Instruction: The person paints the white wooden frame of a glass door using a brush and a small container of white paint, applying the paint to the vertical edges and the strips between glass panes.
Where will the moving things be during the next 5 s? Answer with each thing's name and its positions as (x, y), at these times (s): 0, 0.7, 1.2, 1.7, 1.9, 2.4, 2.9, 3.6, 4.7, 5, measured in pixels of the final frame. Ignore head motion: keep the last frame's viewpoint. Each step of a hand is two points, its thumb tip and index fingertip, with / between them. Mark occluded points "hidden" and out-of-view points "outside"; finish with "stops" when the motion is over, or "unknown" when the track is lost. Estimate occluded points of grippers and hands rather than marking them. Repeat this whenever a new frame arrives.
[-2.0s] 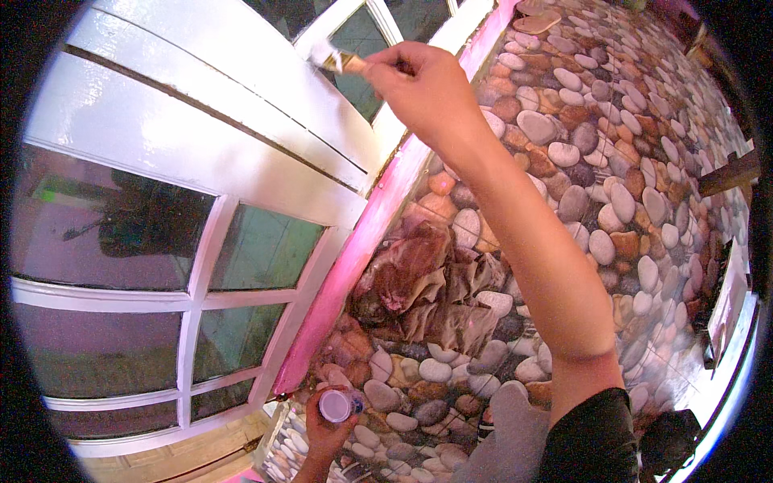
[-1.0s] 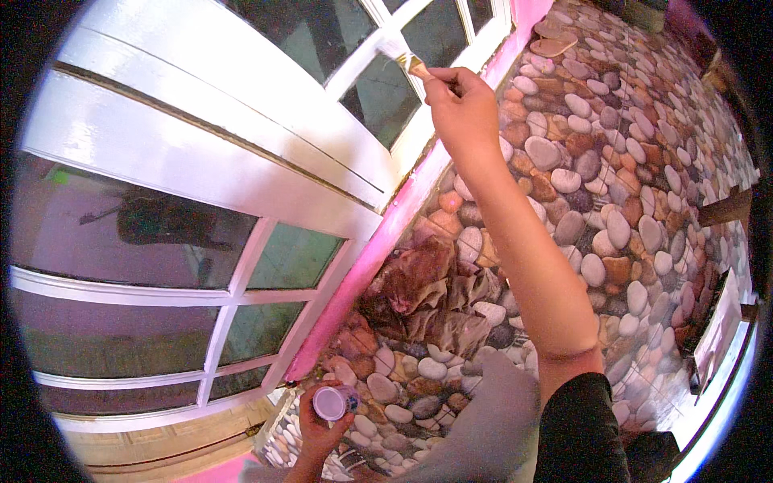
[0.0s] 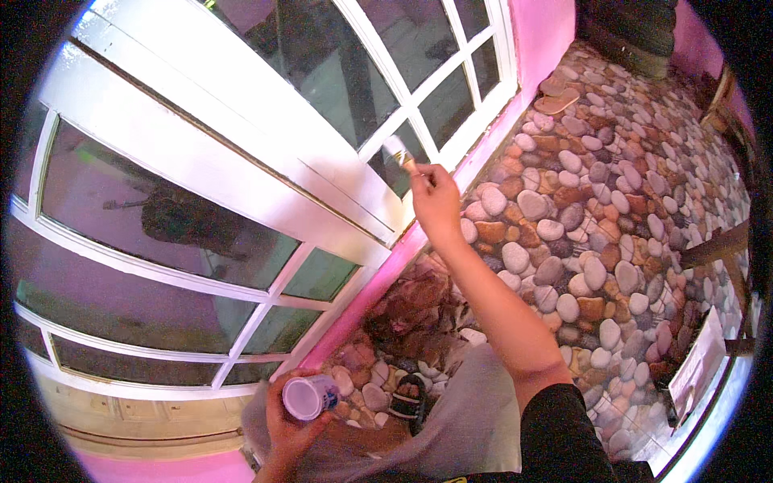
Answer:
wooden-handled paintbrush: (408, 165) (420, 246) (443, 212) (480, 186) (491, 169) (489, 134) (487, 83) (485, 82) (444, 119) (468, 102)
small container of white paint: (308, 396) (422, 253) (441, 226) (449, 205) (450, 189) (447, 202) (434, 248) stops
left hand: (334, 415)/(294, 377) (433, 273)/(407, 229) (450, 247)/(430, 202) (458, 223)/(439, 188) (461, 204)/(441, 171) (462, 217)/(439, 185) (450, 266)/(427, 231) stops
right hand: (414, 173)/(415, 173) (436, 259)/(443, 235) (452, 235)/(449, 211) (498, 187)/(491, 180) (507, 165)/(501, 164) (511, 137)/(499, 144) (494, 93)/(491, 93) (492, 90)/(488, 90) (458, 126)/(452, 125) (476, 111)/(472, 112)

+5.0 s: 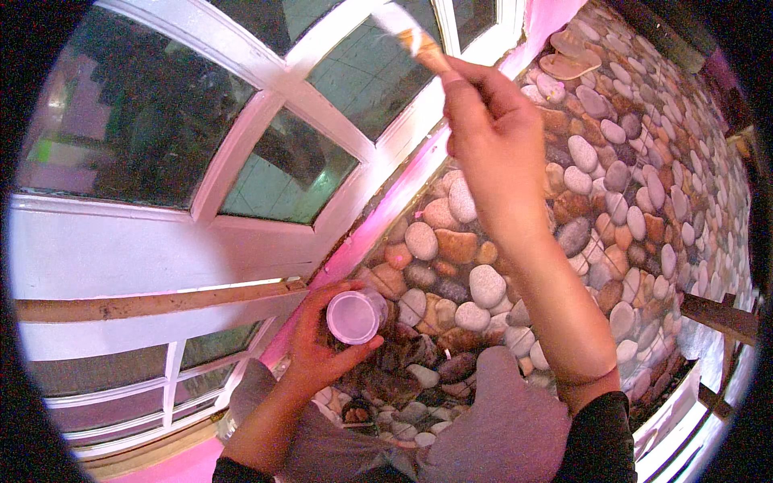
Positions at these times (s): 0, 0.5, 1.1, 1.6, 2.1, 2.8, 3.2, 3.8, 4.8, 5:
wooden-handled paintbrush: (432, 57) (405, 93) (368, 132) (422, 43) (500, 21) (402, 121) (479, 117) (503, 158) (323, 316) (232, 378)
small container of white paint: (355, 316) (349, 318) (349, 319) (349, 317) (349, 319) (355, 316) (360, 319) (408, 336) (386, 395) (369, 406)
left hand: (377, 341)/(348, 288) (371, 344)/(340, 290) (372, 345)/(341, 292) (370, 341)/(340, 289) (371, 343)/(342, 291) (377, 342)/(348, 289) (381, 343)/(354, 288) (420, 364)/(405, 305) (400, 420)/(374, 368) (388, 432)/(359, 384)
right hand: (449, 79)/(439, 79) (423, 117)/(415, 104) (394, 150)/(388, 142) (449, 60)/(438, 61) (505, 6)/(489, 16) (431, 141)/(415, 126) (504, 144)/(491, 128) (543, 183)/(529, 158) (342, 316)/(342, 302) (227, 390)/(239, 371)

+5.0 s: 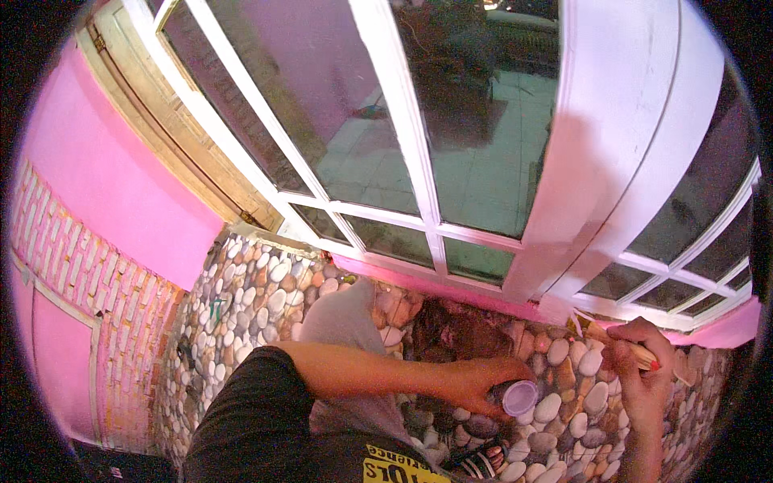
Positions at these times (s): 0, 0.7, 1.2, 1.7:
wooden-handled paintbrush: (604, 337) (529, 329) (490, 340) (453, 316)
small container of white paint: (516, 397) (484, 422) (475, 419) (465, 407)
left hand: (500, 420)/(530, 382) (468, 443)/(503, 405) (453, 439)/(496, 403) (448, 427)/(483, 384)
right hand: (615, 343)/(613, 340) (543, 332)/(544, 330) (492, 346)/(494, 333) (454, 331)/(453, 312)

